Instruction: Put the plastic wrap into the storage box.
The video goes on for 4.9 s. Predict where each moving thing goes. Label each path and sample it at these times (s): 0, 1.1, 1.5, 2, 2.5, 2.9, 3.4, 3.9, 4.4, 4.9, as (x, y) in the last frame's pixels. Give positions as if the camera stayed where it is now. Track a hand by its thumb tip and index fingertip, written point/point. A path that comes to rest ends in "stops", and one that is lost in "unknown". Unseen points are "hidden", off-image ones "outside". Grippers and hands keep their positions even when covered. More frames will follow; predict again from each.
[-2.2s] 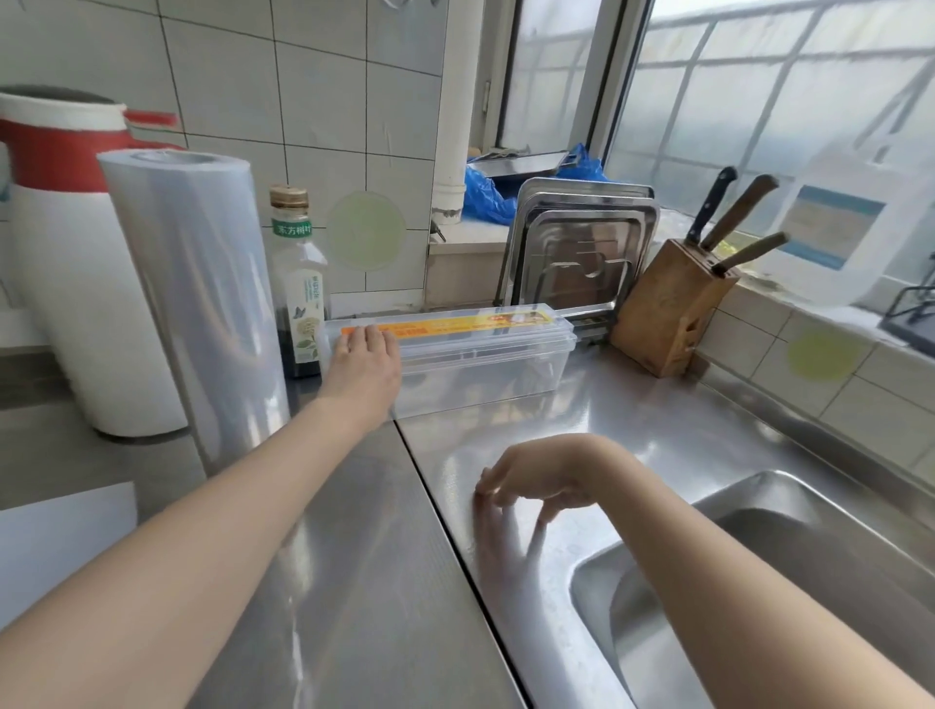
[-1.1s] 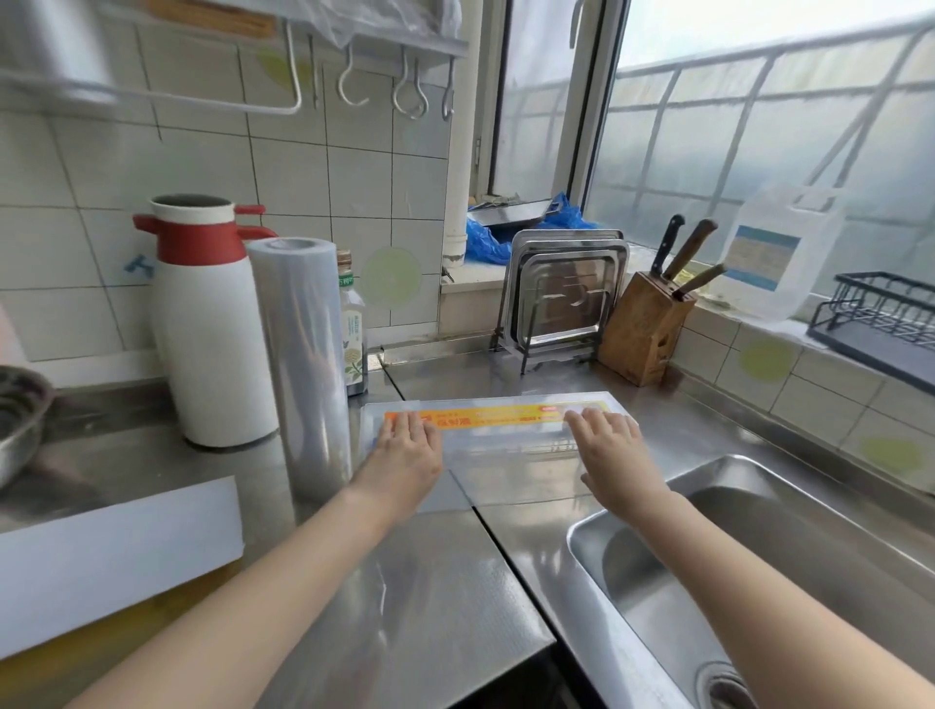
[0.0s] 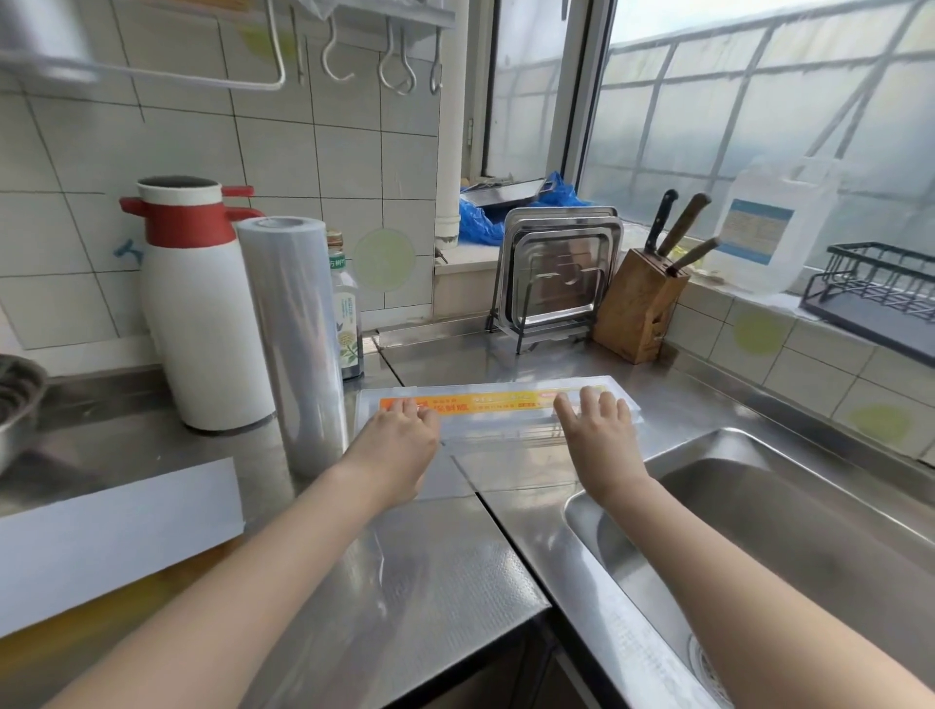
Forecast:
white square roll end cap: hidden (380, 451) (380, 451) (380, 451) (380, 451) (380, 451) (380, 451) (392, 431) (404, 412) (416, 426)
left hand: (406, 448)/(420, 415) (389, 346)/(374, 333) (395, 392)/(368, 373) (405, 383)/(373, 393) (365, 342)/(351, 358) (328, 348)/(257, 340) (401, 421)/(356, 419) (369, 432)/(368, 421) (384, 392)/(385, 376) (396, 401)/(396, 404)
right hand: (596, 434)/(572, 397) (632, 363)/(646, 319) (616, 425)/(619, 398) (617, 429)/(619, 396) (572, 417)/(594, 392) (510, 444)/(516, 452) (507, 439)/(520, 456) (505, 438)/(518, 456) (506, 435)/(518, 456) (630, 402)/(632, 409)

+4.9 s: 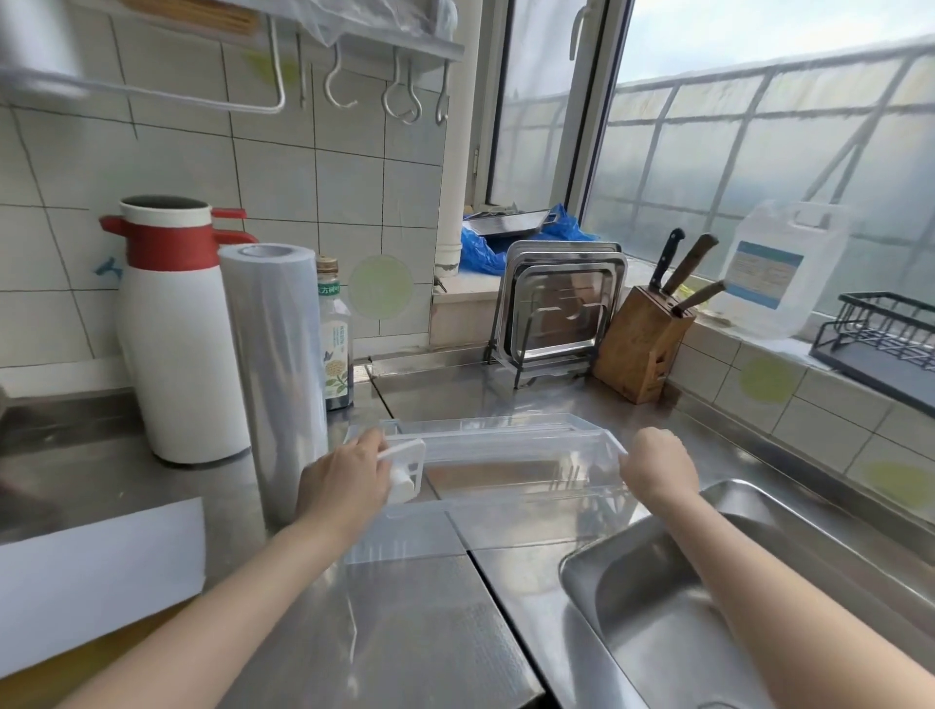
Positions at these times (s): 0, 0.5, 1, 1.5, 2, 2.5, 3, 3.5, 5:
roll of plastic wrap: (280, 380) (280, 380) (280, 380) (280, 380) (280, 380) (280, 380) (280, 380) (275, 389) (326, 138)
white square roll end cap: (403, 471) (407, 478) (410, 478) (409, 410) (307, 240) (275, 236) (282, 247) (300, 251) outside
white square roll end cap: hidden hidden (605, 442) (514, 401) (447, 353) (458, 369) (457, 377) (457, 381) (608, 385)
left hand: (383, 445)/(383, 447) (389, 455)/(389, 459) (395, 458)/(394, 463) (395, 407)/(397, 409) (254, 265)/(283, 253) (222, 242)/(243, 238) (233, 282)/(248, 231) (299, 313)/(299, 236) outside
right hand: (633, 453)/(636, 460) (629, 462)/(621, 461) (618, 449)/(628, 446) (540, 391)/(536, 393) (467, 342)/(467, 341) (478, 360)/(475, 358) (477, 369)/(475, 366) (475, 366)/(472, 361) (626, 365)/(618, 371)

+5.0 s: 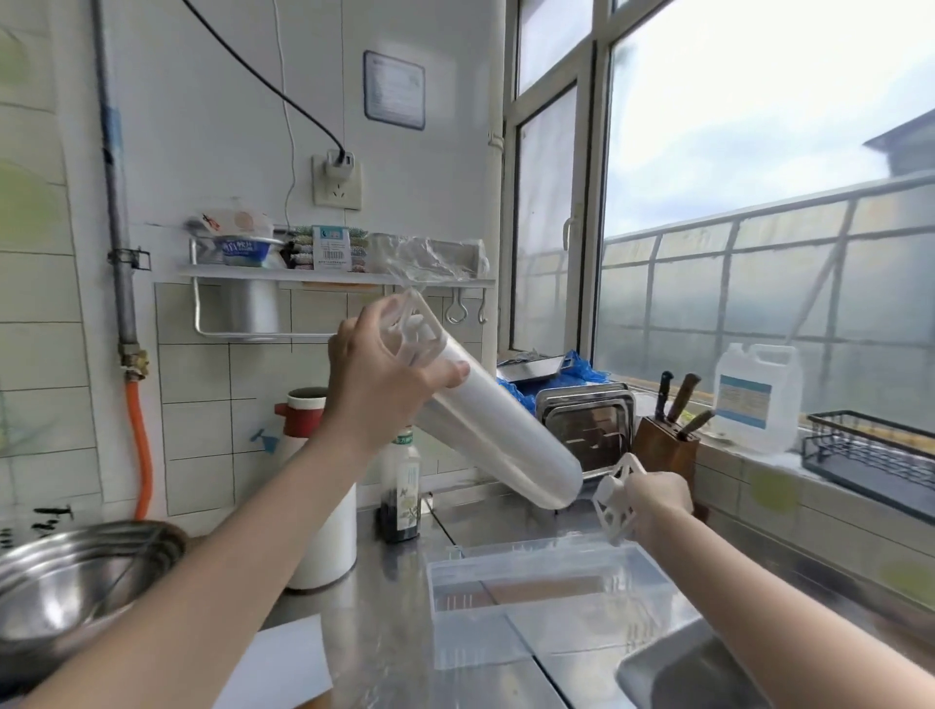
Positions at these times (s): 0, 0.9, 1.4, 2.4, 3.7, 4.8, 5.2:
roll of plastic wrap: (489, 417) (553, 476) (556, 516) (541, 564) (534, 577) stops
white square roll end cap: (413, 329) (455, 404) (453, 470) (449, 557) (439, 579) stops
white square roll end cap: (619, 498) (653, 523) (666, 541) (643, 536) (632, 553) (636, 555) (643, 560)
left hand: (465, 363)/(407, 290) (501, 418)/(440, 371) (491, 473)/(444, 448) (490, 586)/(445, 538) (477, 592)/(430, 547) (462, 556)/(436, 547) (442, 573)/(438, 554)
right hand: (628, 483)/(625, 488) (652, 499)/(656, 508) (663, 524)/(664, 527) (645, 542)/(641, 538) (659, 553)/(633, 530) (649, 550)/(630, 536) (664, 562)/(641, 545)

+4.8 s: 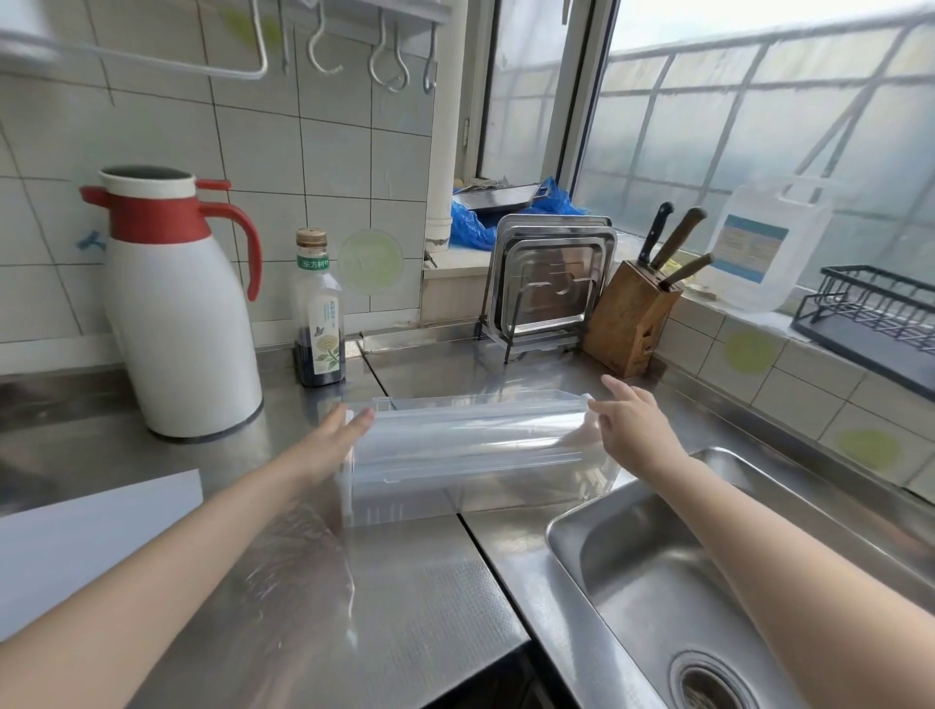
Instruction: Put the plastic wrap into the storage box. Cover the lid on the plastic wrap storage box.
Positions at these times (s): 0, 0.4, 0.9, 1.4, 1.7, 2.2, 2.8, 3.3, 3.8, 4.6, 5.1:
clear plastic storage box with hinged lid: (475, 471) (475, 468) (476, 468) (473, 463) (462, 474) (452, 475) (449, 473) (446, 477) (447, 489) (451, 486) (449, 479)
roll of plastic wrap: (472, 441) (475, 439) (475, 441) (473, 439) (463, 449) (453, 461) (453, 472) stops
white square roll end cap: (349, 441) (348, 441) (346, 436) (343, 430) (331, 440) (315, 455) (311, 472) (311, 472) hidden hidden hidden
white square roll end cap: (592, 415) (599, 420) (597, 421) (601, 428) (597, 437) (591, 449) (597, 457) (597, 457) hidden hidden hidden
left hand: (377, 412)/(350, 398) (354, 429)/(353, 405) (346, 427)/(334, 406) (342, 416)/(338, 403) (330, 430)/(340, 414) (323, 446)/(307, 420) (318, 450)/(331, 387) (303, 449)/(327, 396) (332, 488)/(352, 447) (361, 480)/(355, 441) (360, 491)/(349, 453)
right hand: (609, 411)/(588, 394) (623, 424)/(599, 404) (615, 422)/(595, 406) (620, 434)/(594, 412) (606, 443)/(588, 417) (603, 454)/(586, 426) (597, 453)/(630, 423) (619, 421)/(600, 373) (587, 477)/(546, 437) (586, 464)/(560, 453) (580, 464)/(566, 459)

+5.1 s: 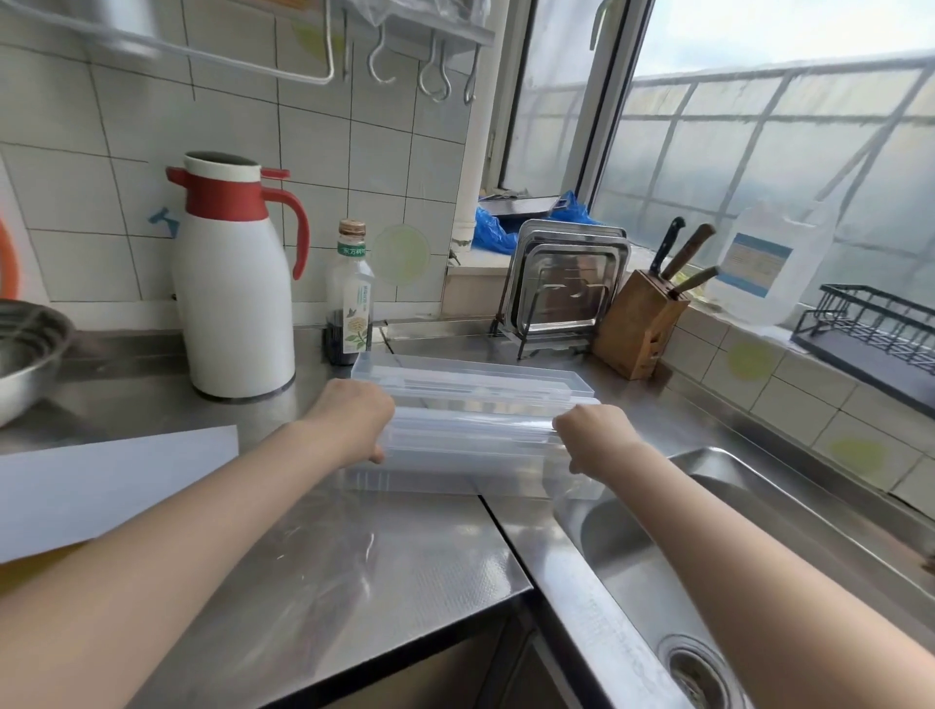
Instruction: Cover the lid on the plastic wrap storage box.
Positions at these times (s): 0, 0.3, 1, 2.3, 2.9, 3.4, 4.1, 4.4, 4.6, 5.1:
left hand: (388, 448)/(379, 416) (392, 446)/(381, 410) (393, 444)/(381, 415) (454, 409)/(420, 406) (452, 406)/(422, 407) (451, 406)/(419, 411) (454, 408)/(427, 404) stops
right hand: (585, 442)/(573, 437) (577, 441)/(568, 432) (578, 441)/(567, 432) (521, 455)/(556, 417) (522, 411)/(526, 417) (525, 413)/(529, 419) (530, 413)/(529, 428) (529, 413)/(531, 421) (527, 412)/(527, 411) (527, 413)/(533, 423)

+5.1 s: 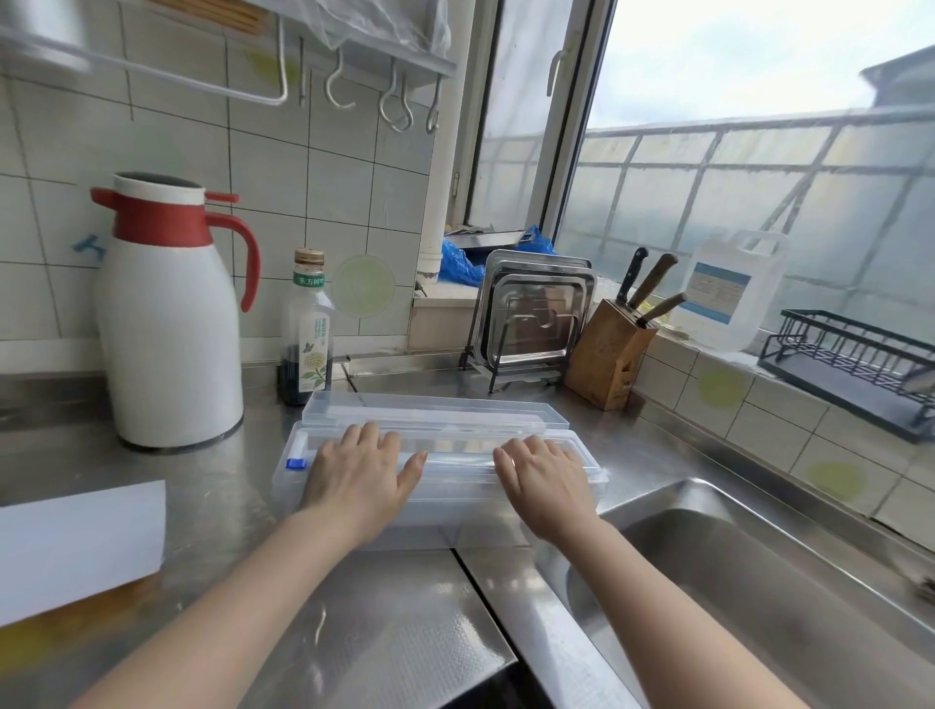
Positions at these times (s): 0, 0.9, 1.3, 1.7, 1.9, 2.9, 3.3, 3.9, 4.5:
left hand: (419, 446)/(394, 443) (418, 446)/(388, 442) (415, 449)/(391, 450) (382, 433)/(372, 459) (384, 450)/(383, 458) (380, 450)/(383, 460) (346, 447)/(357, 456) (335, 444)/(346, 452) (331, 441)/(347, 453)
right hand: (502, 450)/(509, 460) (499, 449)/(505, 461) (503, 448)/(503, 459) (503, 448)/(507, 460) (504, 448)/(507, 461) (506, 446)/(505, 459) (483, 441)/(461, 442) (491, 424)/(478, 435) (477, 419)/(477, 437)

